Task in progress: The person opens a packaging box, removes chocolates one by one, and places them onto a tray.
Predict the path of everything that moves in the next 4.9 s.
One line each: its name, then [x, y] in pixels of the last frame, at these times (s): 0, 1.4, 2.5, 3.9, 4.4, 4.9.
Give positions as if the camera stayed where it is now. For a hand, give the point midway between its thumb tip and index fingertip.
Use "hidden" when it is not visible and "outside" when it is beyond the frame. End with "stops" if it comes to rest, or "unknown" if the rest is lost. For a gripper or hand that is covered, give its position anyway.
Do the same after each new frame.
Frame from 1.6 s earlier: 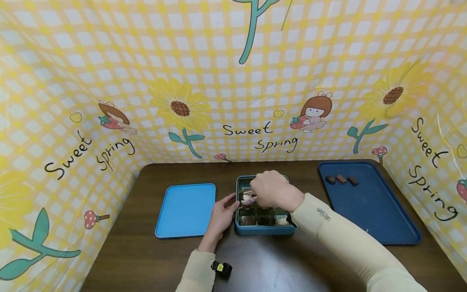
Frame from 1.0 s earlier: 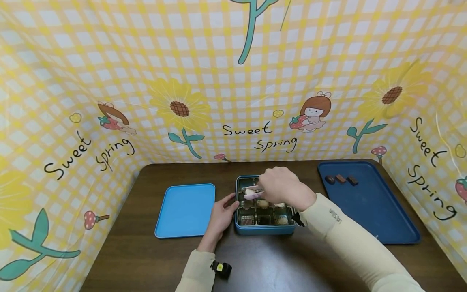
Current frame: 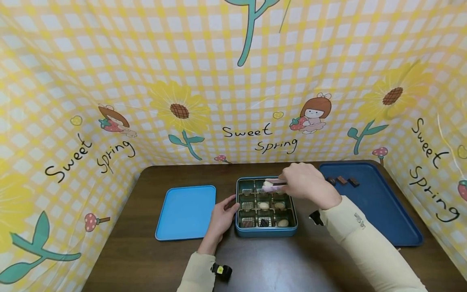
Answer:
small pink tongs: [276, 185] [312, 176] [344, 181] [346, 194] [343, 175] [302, 175]
white heart-shaped chocolate: [268, 185] [303, 176] [334, 179] [337, 192] stops
right hand: [271, 185] [307, 182] [338, 182] [340, 197] [336, 177] [298, 177]

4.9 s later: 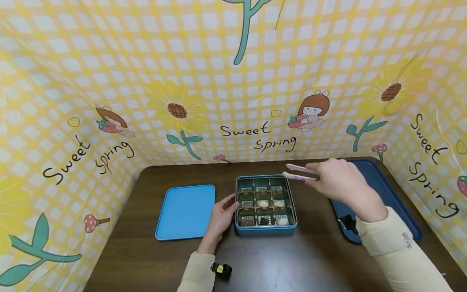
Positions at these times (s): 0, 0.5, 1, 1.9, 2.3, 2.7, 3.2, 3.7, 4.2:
small pink tongs: [301, 174] [273, 193] [268, 200] [262, 203] [263, 202] [263, 201] [268, 199] [270, 195] [276, 189]
white oval chocolate: [263, 204] [263, 204] [263, 204] [261, 203] [261, 204] [261, 203] [262, 200] [263, 195] [267, 189]
right hand: [297, 175] [271, 194] [267, 200] [260, 201] [260, 201] [262, 201] [267, 197] [269, 196] [272, 192]

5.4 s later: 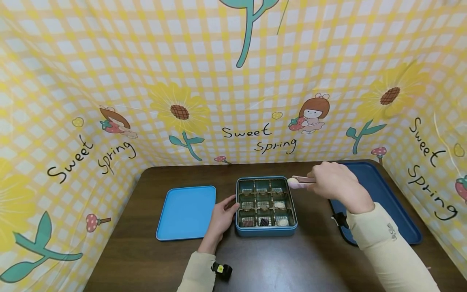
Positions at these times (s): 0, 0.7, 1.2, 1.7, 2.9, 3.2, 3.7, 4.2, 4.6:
small pink tongs: [304, 182] [320, 180] [335, 180] [354, 183] [357, 193] [356, 193] [355, 183] [327, 173] [306, 182]
white oval chocolate: [293, 182] [309, 179] [324, 178] [343, 181] [348, 191] stops
right hand: [299, 188] [315, 186] [330, 183] [349, 187] [354, 198] [354, 199] [351, 187] [323, 175] [302, 184]

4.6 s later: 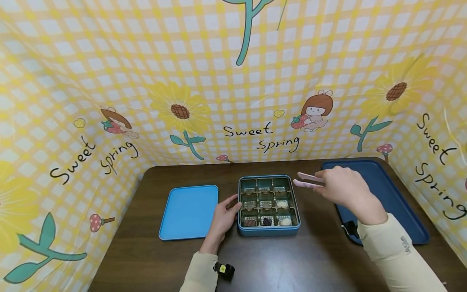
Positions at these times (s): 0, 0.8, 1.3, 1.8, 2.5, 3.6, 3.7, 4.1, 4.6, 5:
small pink tongs: [309, 182] [291, 201] [286, 202] [283, 203] [281, 202] [288, 198] [288, 196] [289, 192] [296, 184] [307, 179]
white oval chocolate: [282, 204] [282, 204] [282, 204] [281, 204] [280, 204] [281, 198] [281, 197] [281, 192] [287, 184] [298, 178]
right hand: [305, 183] [289, 203] [284, 202] [282, 201] [277, 202] [287, 197] [288, 197] [288, 194] [294, 188] [305, 184]

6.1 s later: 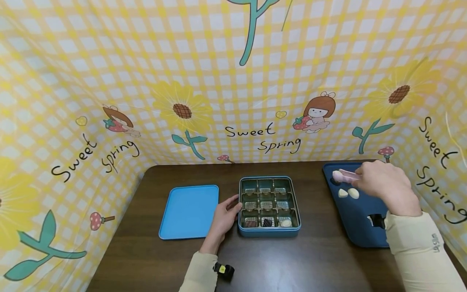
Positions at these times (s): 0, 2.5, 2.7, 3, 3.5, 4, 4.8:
small pink tongs: [348, 177] [374, 190] [372, 179] [353, 170] [295, 188] [261, 214] hidden
white oval chocolate: [337, 174] [365, 194] stops
right hand: [344, 181] [372, 194] [368, 186] [346, 174] [291, 189] [261, 214] [248, 220]

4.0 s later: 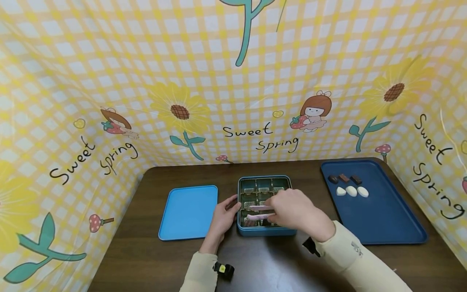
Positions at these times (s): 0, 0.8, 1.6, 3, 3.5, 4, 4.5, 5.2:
small pink tongs: [260, 213] hidden hidden [278, 194] [296, 188] [325, 181] [350, 183] [352, 200]
brown rectangular chocolate: [250, 223] [247, 222] [246, 222] [270, 192] [289, 185] [317, 176] [342, 179] [346, 200]
right hand: [259, 213] [247, 219] [247, 218] [276, 198] [295, 192] [320, 187] [345, 189] [352, 205]

